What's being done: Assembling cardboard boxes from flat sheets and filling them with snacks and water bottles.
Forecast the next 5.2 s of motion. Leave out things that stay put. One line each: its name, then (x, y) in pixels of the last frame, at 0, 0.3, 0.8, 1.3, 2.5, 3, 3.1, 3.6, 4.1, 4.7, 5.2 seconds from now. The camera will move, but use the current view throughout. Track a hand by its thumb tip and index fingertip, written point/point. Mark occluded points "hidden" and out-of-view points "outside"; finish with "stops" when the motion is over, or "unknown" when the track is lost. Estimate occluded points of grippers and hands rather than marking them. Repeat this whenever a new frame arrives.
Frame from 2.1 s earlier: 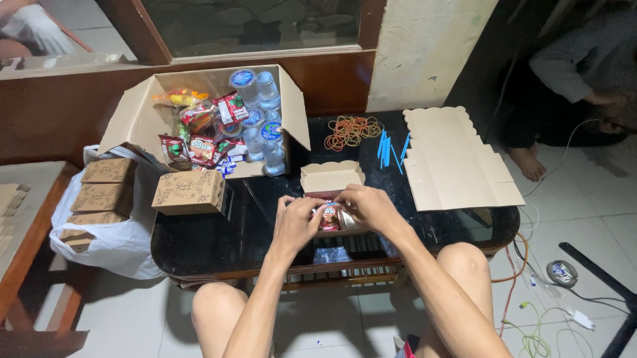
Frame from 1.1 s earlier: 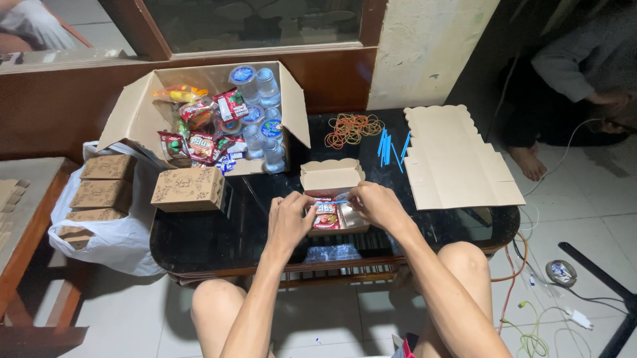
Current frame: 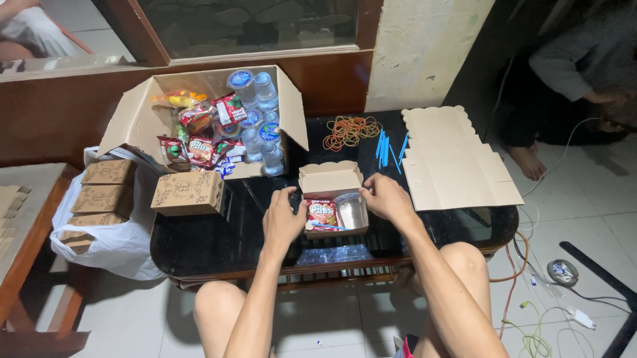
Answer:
left hand: (304, 204)/(296, 191) (312, 203)/(304, 196) (298, 206)/(304, 189) (309, 228)/(304, 193) (296, 222)/(307, 196) (319, 237)/(314, 200) (328, 241)/(314, 202) (316, 239)/(317, 200) (313, 239)/(314, 197) (310, 232)/(300, 191) (310, 228)/(293, 190)
right hand: (360, 193)/(364, 189) (356, 197)/(363, 193) (367, 195)/(358, 184) (371, 203)/(362, 192) (370, 208)/(356, 191) (360, 235)/(355, 198) (355, 237)/(353, 196) (351, 237)/(344, 192) (351, 238)/(341, 189) (343, 234)/(343, 187) (343, 232)/(344, 187)

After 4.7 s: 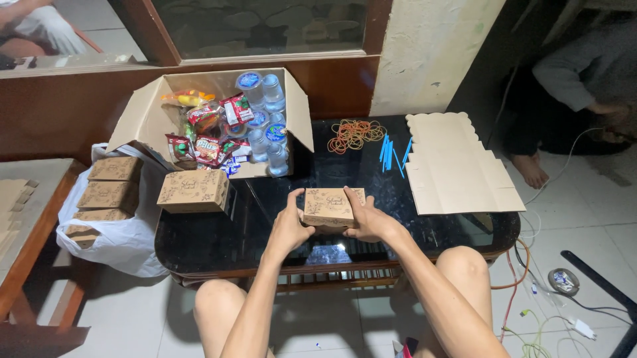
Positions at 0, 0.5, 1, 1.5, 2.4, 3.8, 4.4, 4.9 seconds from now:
red rubber band: hidden hidden hidden hidden hidden (345, 144) (339, 197) (339, 196)
left hand: (313, 232)/(304, 192) (313, 228)/(297, 191) (312, 228)/(310, 192) (314, 231)/(309, 193) (329, 212)/(320, 193) (328, 211)/(309, 190) (335, 211)/(325, 184) (331, 205)/(335, 188)
right hand: (346, 235)/(346, 189) (345, 233)/(347, 189) (346, 234)/(345, 192) (348, 235)/(346, 189) (330, 211)/(336, 180) (344, 153)/(345, 152) (341, 193)/(341, 193) (345, 198)/(340, 192)

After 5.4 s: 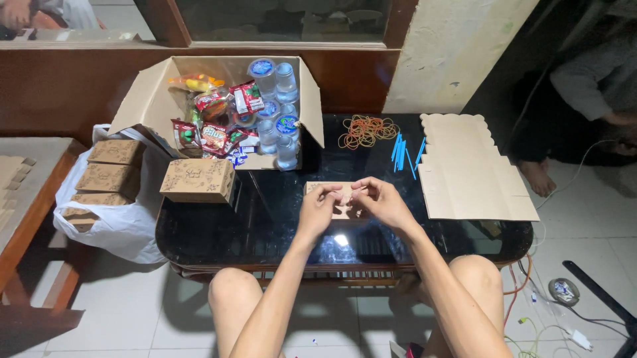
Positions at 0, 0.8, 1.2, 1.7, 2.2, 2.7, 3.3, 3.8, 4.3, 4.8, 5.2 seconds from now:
small printed cardboard snack box: (337, 202) (337, 202) (337, 202) (337, 202) (336, 193) (341, 188) (367, 181) (366, 184) (358, 192) (349, 203) (345, 202)
red rubber band: (344, 195) (358, 203) (377, 195) (386, 214) (359, 204) (360, 200) (366, 195) (355, 190) (352, 192) (350, 191) (345, 195)
left hand: (333, 195)/(341, 186) (353, 201)/(357, 211) (362, 202)/(354, 218) (386, 270)/(403, 230) (358, 230)/(361, 212) (348, 232)/(355, 214) (354, 219)/(361, 204) (336, 208)/(335, 204) (332, 187)/(323, 206) (331, 188)/(321, 207) (321, 184)/(319, 210)
right hand: (356, 198)/(351, 187) (367, 204)/(366, 193) (383, 172)/(390, 198) (373, 173)/(369, 181) (354, 177)/(351, 188) (358, 171)/(359, 196) (359, 173)/(368, 189) (370, 171)/(377, 189) (358, 175)/(366, 192) (365, 177)/(361, 198) (366, 203)/(366, 215)

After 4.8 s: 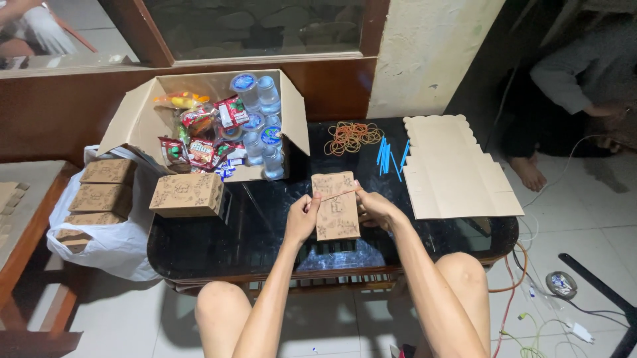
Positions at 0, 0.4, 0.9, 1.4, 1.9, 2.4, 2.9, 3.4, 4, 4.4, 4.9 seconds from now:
small printed cardboard snack box: (335, 206) (331, 205) (333, 207) (332, 207) (332, 202) (322, 197) (231, 228) (167, 236) (175, 228) stops
red rubber band: (336, 195) (332, 198) (334, 201) (333, 202) (332, 198) (321, 195) (229, 226) (164, 234) (171, 225) stops
left hand: (319, 193)/(309, 212) (308, 189)/(307, 215) (313, 206)/(309, 221) (317, 209)/(301, 185) (317, 209)/(305, 197) (301, 203)/(299, 197) (203, 219)/(200, 222) (149, 237)/(139, 226) (168, 232)/(144, 226) (260, 209)/(261, 200) (317, 233)/(315, 219)
right hand: (350, 180)/(349, 201) (353, 205)/(354, 217) (355, 206)/(350, 215) (356, 211)/(357, 224) (358, 194)/(379, 184) (334, 196)/(342, 184) (237, 250)/(244, 215) (181, 257)/(198, 221) (201, 249)/(204, 219) (349, 185)/(348, 174) (397, 206)/(433, 183)

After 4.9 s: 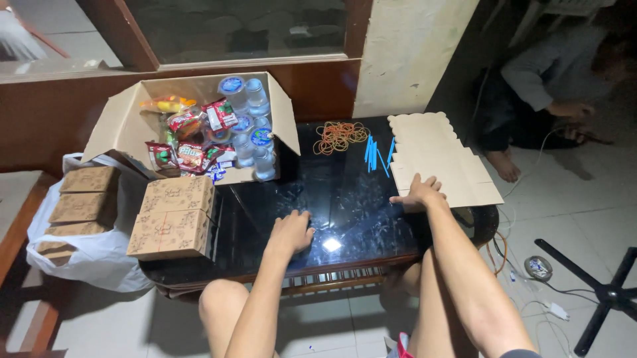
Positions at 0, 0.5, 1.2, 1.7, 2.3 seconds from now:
left hand: (312, 229)/(309, 216) (315, 229)/(313, 218) (289, 240)/(283, 230) (290, 239)/(283, 229) (295, 238)/(285, 227)
right hand: (387, 200)/(419, 176) (395, 191)/(419, 174) (408, 179)/(419, 184) (396, 179)/(419, 178) (415, 174)/(420, 180)

